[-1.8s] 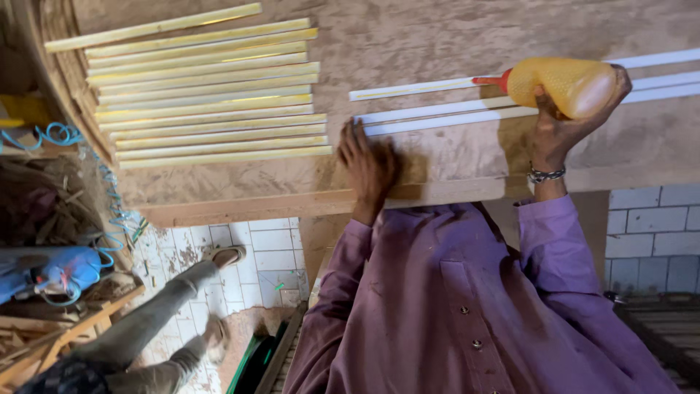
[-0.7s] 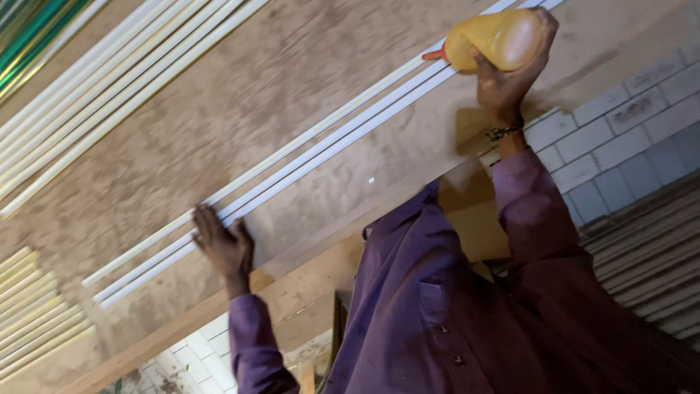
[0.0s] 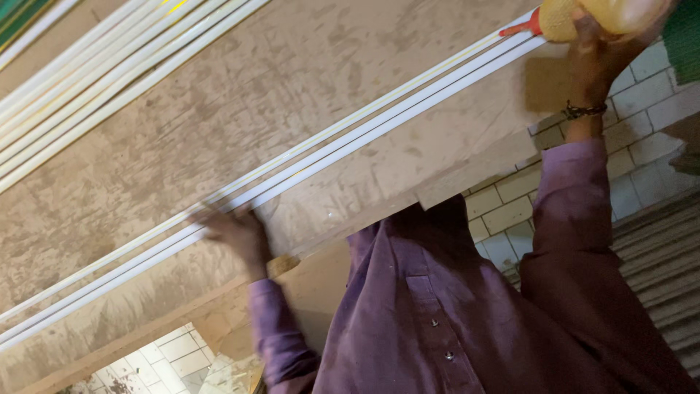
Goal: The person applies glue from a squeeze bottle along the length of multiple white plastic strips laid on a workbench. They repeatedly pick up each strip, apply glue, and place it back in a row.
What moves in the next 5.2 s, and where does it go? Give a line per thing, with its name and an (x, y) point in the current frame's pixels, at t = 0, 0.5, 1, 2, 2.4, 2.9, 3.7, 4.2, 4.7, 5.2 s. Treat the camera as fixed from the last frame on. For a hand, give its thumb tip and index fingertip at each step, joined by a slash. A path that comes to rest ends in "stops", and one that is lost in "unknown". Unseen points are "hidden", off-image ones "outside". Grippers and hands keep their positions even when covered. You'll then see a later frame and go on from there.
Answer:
yellow glue squeeze bottle with red nozzle: (593, 13) outside outside (556, 67) (523, 88) (533, 95) (473, 116) (435, 239) (345, 328) (273, 368)
left hand: (245, 202)/(202, 199) (379, 124)/(339, 107) (374, 122)/(334, 108) (576, 83)/(519, 66) (540, 80)/(496, 80) (550, 82)/(505, 92) (492, 95)/(445, 127) (450, 220)/(416, 261) (355, 317)/(336, 339) (274, 357)/(268, 380)
right hand: (581, 29)/outside outside outside (561, 90)/(540, 107) (641, 79)/(610, 55) (670, 58)/(630, 50) (557, 48)/(517, 55) (407, 124)/(370, 128) (221, 233)/(191, 238) (106, 298)/(91, 296)

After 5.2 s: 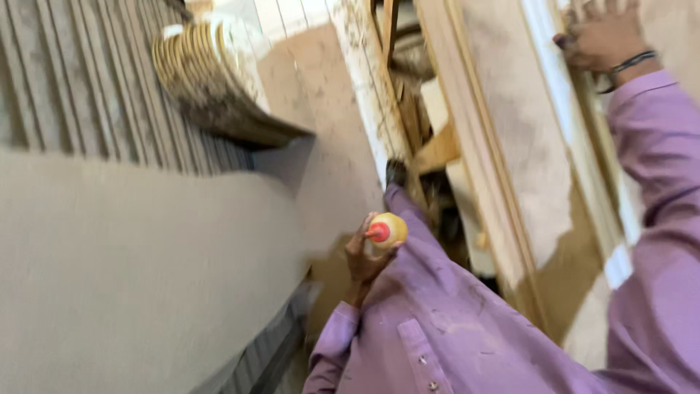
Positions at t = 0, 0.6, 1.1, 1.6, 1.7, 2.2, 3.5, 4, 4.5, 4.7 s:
yellow glue squeeze bottle with red nozzle: (386, 230) (396, 52) outside outside outside outside (477, 292) (481, 297) (523, 296) (545, 258)
long white plastic strip: (596, 126) (596, 126) (596, 126) (596, 126) (596, 126) (596, 126) (611, 321) (630, 282) (687, 246) (687, 246)
left hand: (401, 242)/(371, 212) (408, 67)/(389, 31) outside (476, 9)/outside (476, 14)/outside (503, 12)/outside (611, 146)/(611, 138) (609, 147)/(616, 142) (503, 136)/(532, 126) (491, 73)/(508, 66)
right hand: (558, 46)/(568, 26) outside outside outside (521, 2)/outside (520, 34)/(529, 23) (478, 269)/(487, 309) (482, 270)/(495, 315) (505, 267)/(526, 317) (516, 232)/(558, 283)

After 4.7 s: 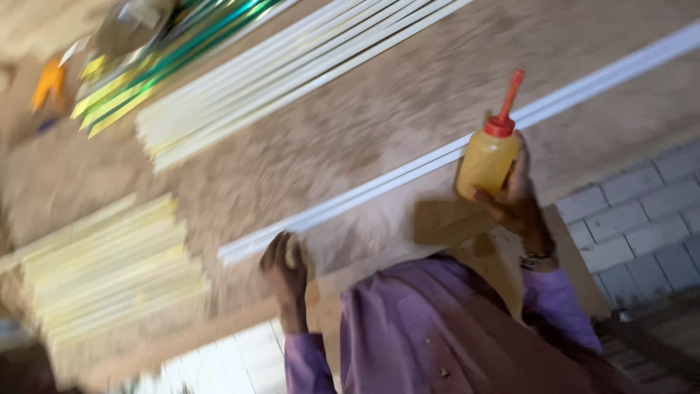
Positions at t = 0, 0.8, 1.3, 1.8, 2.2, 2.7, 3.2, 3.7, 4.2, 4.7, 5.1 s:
yellow glue squeeze bottle with red nozzle: (488, 161) (333, 216) (334, 246) (318, 231) (268, 236) (278, 234) (355, 207) (499, 156) (639, 114) outside outside
long white plastic strip: (520, 114) (520, 114) (520, 114) (520, 114) (431, 172) (490, 136) stops
long white plastic strip: (524, 123) (524, 123) (463, 150) (427, 158) (499, 154) stops
left hand: (303, 240)/(293, 228) (293, 258)/(280, 235) (285, 279)/(282, 262) (261, 267)/(255, 254) (236, 259)/(226, 247) (237, 253)/(239, 244) (236, 250)/(236, 243) (350, 202)/(336, 187) (437, 160)/(441, 155) (451, 154)/(454, 145) (626, 119)/(635, 101)
right hand: (470, 193)/(509, 142) (338, 249)/(322, 204) (312, 275)/(373, 215) (258, 244)/(286, 206) (258, 246)/(284, 210) (268, 241)/(296, 209) (345, 217)/(383, 189) (485, 167)/(536, 141) (627, 111)/(682, 96) outside outside

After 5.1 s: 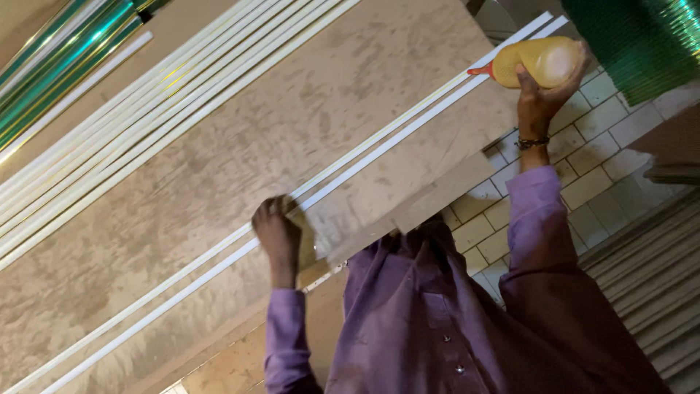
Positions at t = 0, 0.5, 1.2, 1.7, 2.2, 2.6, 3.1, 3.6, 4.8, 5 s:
yellow glue squeeze bottle with red nozzle: (534, 62) (570, 15) (501, 65) (481, 85) (451, 99) (447, 110) (498, 203) (424, 314) outside outside
left hand: (277, 218)/(278, 200) (297, 173)/(303, 163) (311, 162)/(313, 151) (512, 97)/(468, 67) (472, 97)/(429, 95) (462, 105)/(428, 106) (509, 190)/(478, 223) (431, 297)/(417, 331) outside outside
right hand: (519, 71)/(580, 44) (559, 25)/outside (508, 71)/(530, 42) (493, 98)/(469, 103) (564, 81)/(541, 61) (567, 74)/(533, 65) (491, 70)/(448, 75) (327, 208)/(293, 220) outside outside

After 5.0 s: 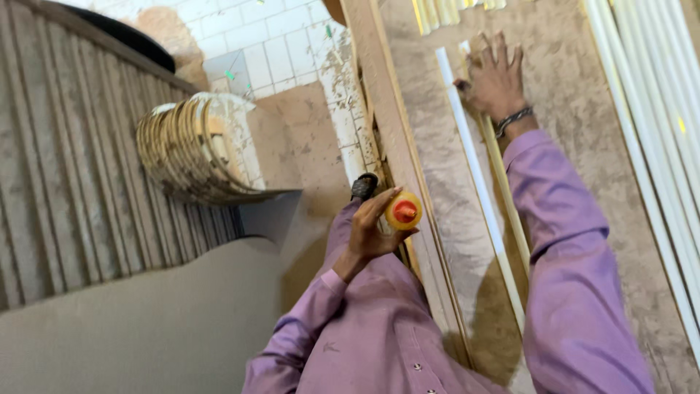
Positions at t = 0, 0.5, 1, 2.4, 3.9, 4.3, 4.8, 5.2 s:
yellow glue squeeze bottle with red nozzle: (402, 211) (430, 53) (440, 70) (541, 260) outside outside (520, 259) (527, 239)
long white plastic strip: (529, 274) (529, 274) (554, 315) (581, 356) (635, 345) (631, 308) stops
left hand: (416, 226)/(395, 186) (436, 79)/(427, 27) (441, 96)/(440, 39) (513, 251)/(551, 229) (616, 221)/(631, 222) (505, 309)/(528, 300) (525, 224)/(535, 244) (455, 142)/(475, 138)
right hand: (455, 84)/(467, 54) (487, 99)/(498, 84) (476, 84)/(478, 44) (496, 250)/(543, 251) outside (493, 393)/outside (465, 260)/(542, 327) (471, 155)/(543, 191)

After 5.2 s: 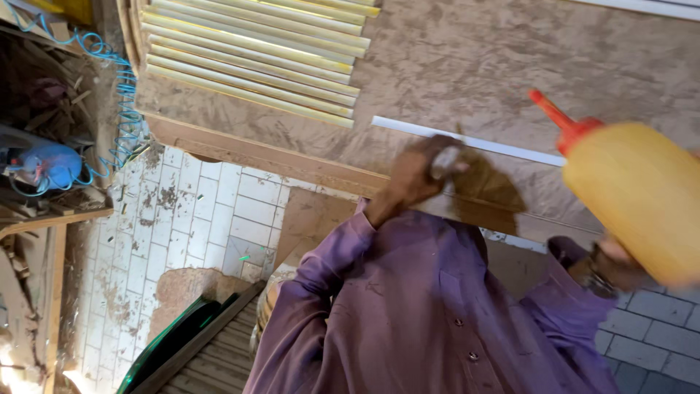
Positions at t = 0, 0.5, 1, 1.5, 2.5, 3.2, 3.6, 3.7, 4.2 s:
yellow glue squeeze bottle with red nozzle: (640, 197) (454, 139) (434, 138) (407, 122) (465, 135) (611, 197) outside outside outside
long white plastic strip: (558, 161) (605, 181) (574, 182) (668, 197) stops
left hand: (450, 165)/(456, 143) (371, 133)/(377, 120) (369, 132)/(374, 120) (395, 152)/(391, 98) (378, 124)/(385, 118) (380, 124)/(390, 117) (464, 158)/(481, 123) (529, 174)/(542, 146) (597, 188)/(615, 183)
right hand: (495, 183)/(585, 143) (441, 151)/(494, 116) (428, 143)/(472, 119) (377, 151)/(438, 95) (448, 143)/(499, 120) (598, 201)/(659, 199) outside outside outside

